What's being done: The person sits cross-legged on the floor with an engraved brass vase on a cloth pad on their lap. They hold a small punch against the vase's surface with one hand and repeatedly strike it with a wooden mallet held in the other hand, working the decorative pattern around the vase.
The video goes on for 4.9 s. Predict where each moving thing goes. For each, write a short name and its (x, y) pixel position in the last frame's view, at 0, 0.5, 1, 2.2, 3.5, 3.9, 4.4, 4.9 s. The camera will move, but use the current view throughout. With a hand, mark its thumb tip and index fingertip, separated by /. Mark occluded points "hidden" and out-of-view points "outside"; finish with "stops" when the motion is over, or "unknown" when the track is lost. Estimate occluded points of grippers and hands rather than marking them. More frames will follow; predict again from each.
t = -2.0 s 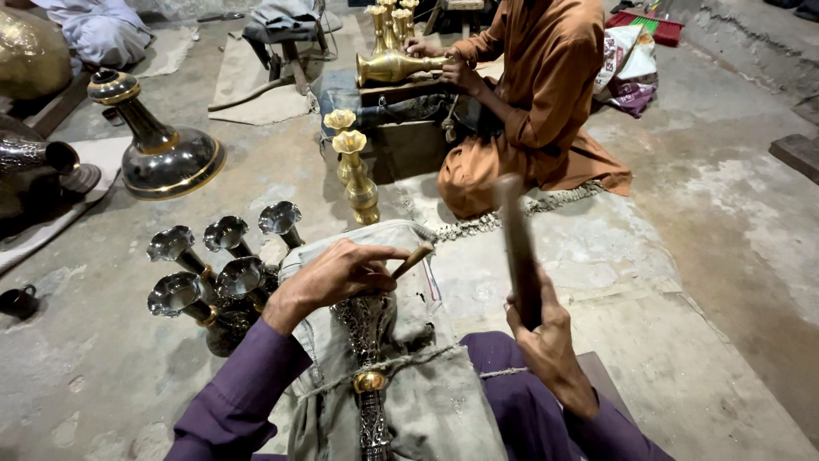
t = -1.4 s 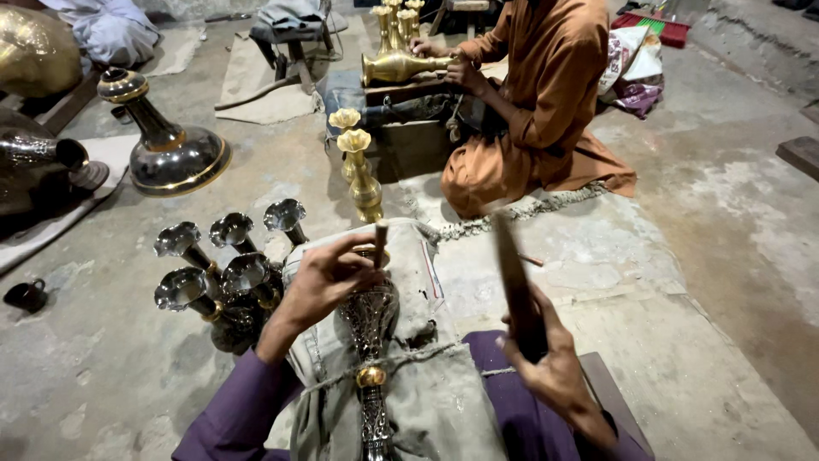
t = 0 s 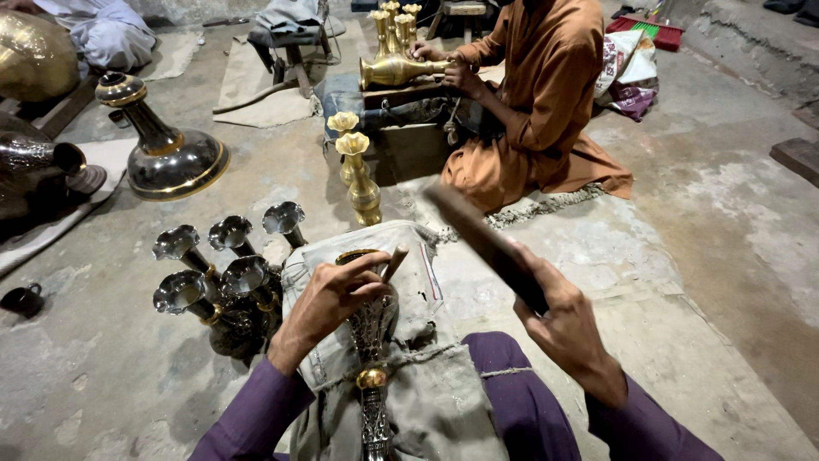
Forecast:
flat wooden mallet stick: (493, 256) (500, 259) (503, 267) (509, 267) (486, 235) (500, 257) (480, 297) (477, 264)
right hand: (517, 294)/(511, 241) (524, 307)/(512, 254) (522, 310)/(511, 254) (515, 313)/(512, 258) (520, 257)/(498, 205) (527, 278)/(495, 222) (451, 360)/(450, 328) (508, 280)/(493, 238)

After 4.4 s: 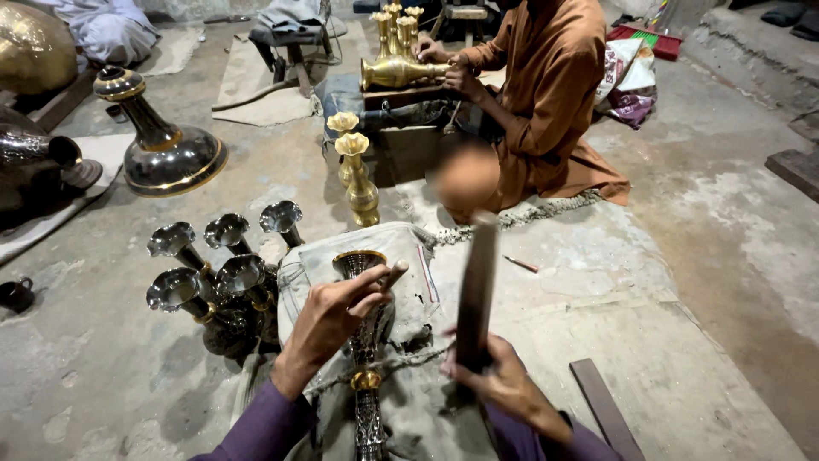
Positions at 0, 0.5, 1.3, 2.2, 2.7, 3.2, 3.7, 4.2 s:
flat wooden mallet stick: (476, 301) (474, 267) (487, 259) (480, 274) (475, 270) (469, 262) (468, 264) (449, 249)
right hand: (446, 364)/(446, 331) (505, 284)/(491, 241) (505, 286)/(503, 237) (504, 288)/(492, 251) (502, 285)/(487, 248) (497, 284)/(478, 238) (495, 281)/(469, 237) (491, 271)/(470, 228)

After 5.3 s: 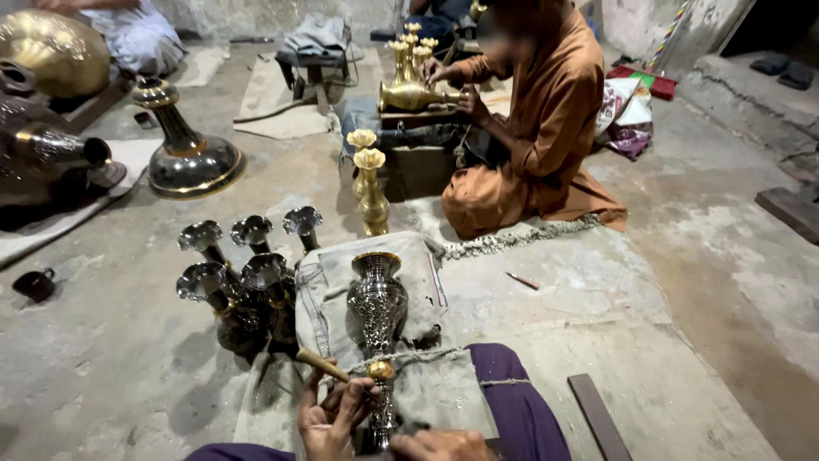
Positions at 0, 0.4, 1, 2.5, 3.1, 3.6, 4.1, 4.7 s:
flat wooden mallet stick: (416, 451) (424, 452) (502, 323) (455, 223) (428, 207) (434, 207) (431, 206) (478, 222)
small engraving punch: (330, 369) (348, 369) (353, 280) (368, 275) (371, 276) (372, 277) (373, 277) (377, 272)
left hand: (351, 383)/(330, 360) (365, 386)/(342, 360) (366, 303)/(352, 272) (381, 294)/(362, 262) (381, 295)/(367, 264) (384, 296)/(370, 265) stops
right hand: (407, 453)/(398, 436) (410, 459)/(401, 442) (454, 394)/(467, 379) (484, 224)/(428, 195) (484, 233)/(440, 179) (493, 233)/(451, 187) (490, 231)/(449, 190) (499, 219)/(457, 197)

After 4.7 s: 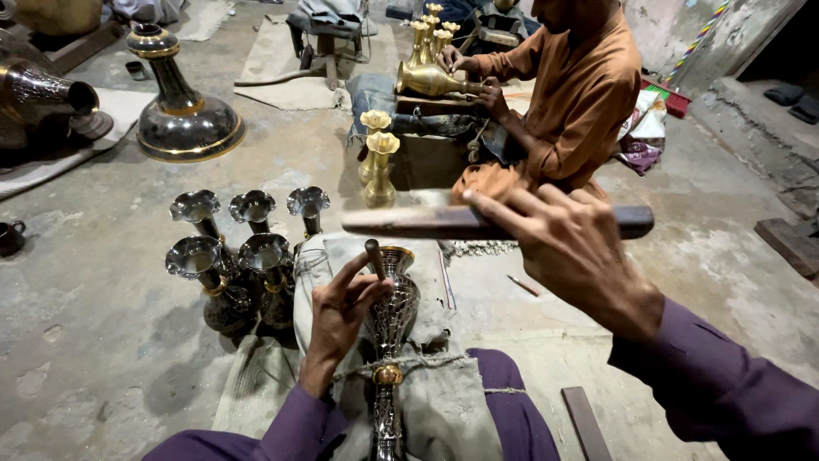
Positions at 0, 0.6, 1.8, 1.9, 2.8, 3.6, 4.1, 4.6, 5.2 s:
flat wooden mallet stick: (493, 223) (470, 196) (482, 205) (493, 212) (513, 221) (512, 218) (512, 215) (523, 219) (465, 202)
small engraving punch: (377, 262) (377, 257) (381, 273) (382, 274) (391, 275) (395, 272) (397, 267) (391, 271) (386, 272)
left hand: (382, 286)/(375, 250) (387, 282)/(377, 245) (395, 288)/(372, 257) (396, 289)/(373, 257) (402, 290)/(383, 260) (406, 291)/(387, 257) (408, 287)/(392, 255) (401, 282)/(385, 252) (400, 285)/(381, 259)
right hand: (515, 222)/(474, 195) (512, 220)/(476, 167) (513, 217)/(471, 174) (512, 205)/(460, 187) (533, 225)/(481, 200) (542, 222)/(488, 188) (541, 224)/(495, 188) (558, 233)/(496, 195) (512, 209)/(455, 169)

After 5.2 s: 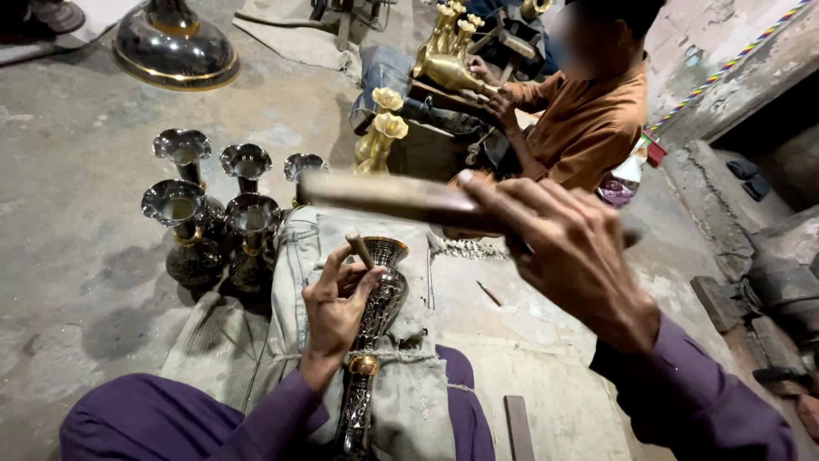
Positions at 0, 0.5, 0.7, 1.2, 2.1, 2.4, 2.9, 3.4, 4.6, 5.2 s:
flat wooden mallet stick: (467, 210) (495, 220) (481, 263) (478, 225) (488, 230) (487, 226) (487, 231) (489, 229) (472, 218) (488, 259)
small engraving punch: (365, 255) (375, 250) (383, 253) (386, 250) (374, 246) (372, 245) (372, 243) (371, 242) (361, 246) (338, 260)
left hand: (375, 271)/(363, 242) (375, 274)/(373, 235) (380, 278)/(384, 240) (376, 281)/(385, 238) (375, 272)/(375, 232) (376, 271)/(375, 234) (374, 271)/(373, 233) (373, 270)/(371, 229) (364, 273)/(360, 234) (340, 273)/(340, 241)
right hand: (508, 226)/(467, 177) (516, 266)/(526, 226) (495, 295)/(491, 244) (517, 267)/(488, 213) (510, 256)/(484, 202) (514, 244)/(469, 198) (504, 249)/(476, 204) (508, 249)/(481, 201) (494, 255)/(472, 205) (513, 268)/(486, 234)

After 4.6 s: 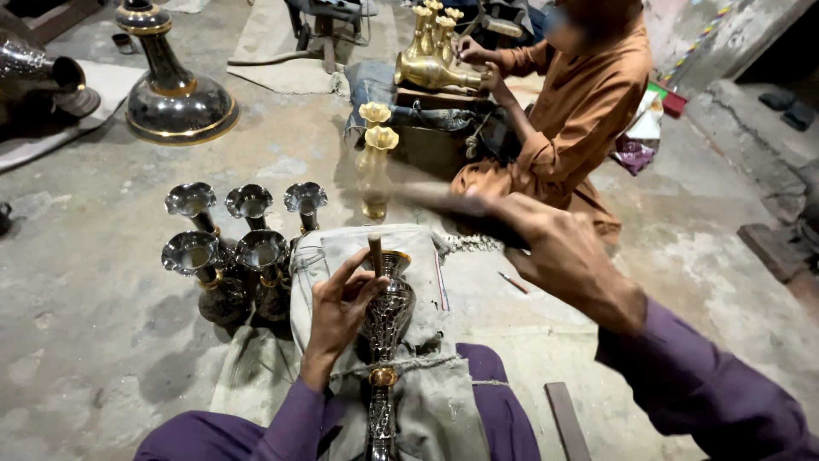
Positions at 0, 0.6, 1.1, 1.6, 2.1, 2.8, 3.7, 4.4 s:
flat wooden mallet stick: (476, 213) (500, 250) (530, 393) (496, 336) (458, 332) (462, 299) (461, 308) (463, 314)
small engraving punch: (376, 259) (357, 275) (341, 318) (380, 328) (387, 323) stops
left hand: (383, 284)/(373, 247) (362, 288)/(355, 257) (345, 344)/(341, 306) (366, 352)/(381, 316) (369, 351)/(387, 307) (373, 345)/(387, 305) (375, 344)/(390, 307) (377, 343)/(396, 311)
right hand: (505, 245)/(474, 199) (528, 254)/(493, 226) (471, 410)/(487, 409) (479, 383)/(494, 373) (486, 358)/(479, 332) (474, 339)/(481, 316) (489, 331)/(484, 304) (502, 333)/(490, 304)

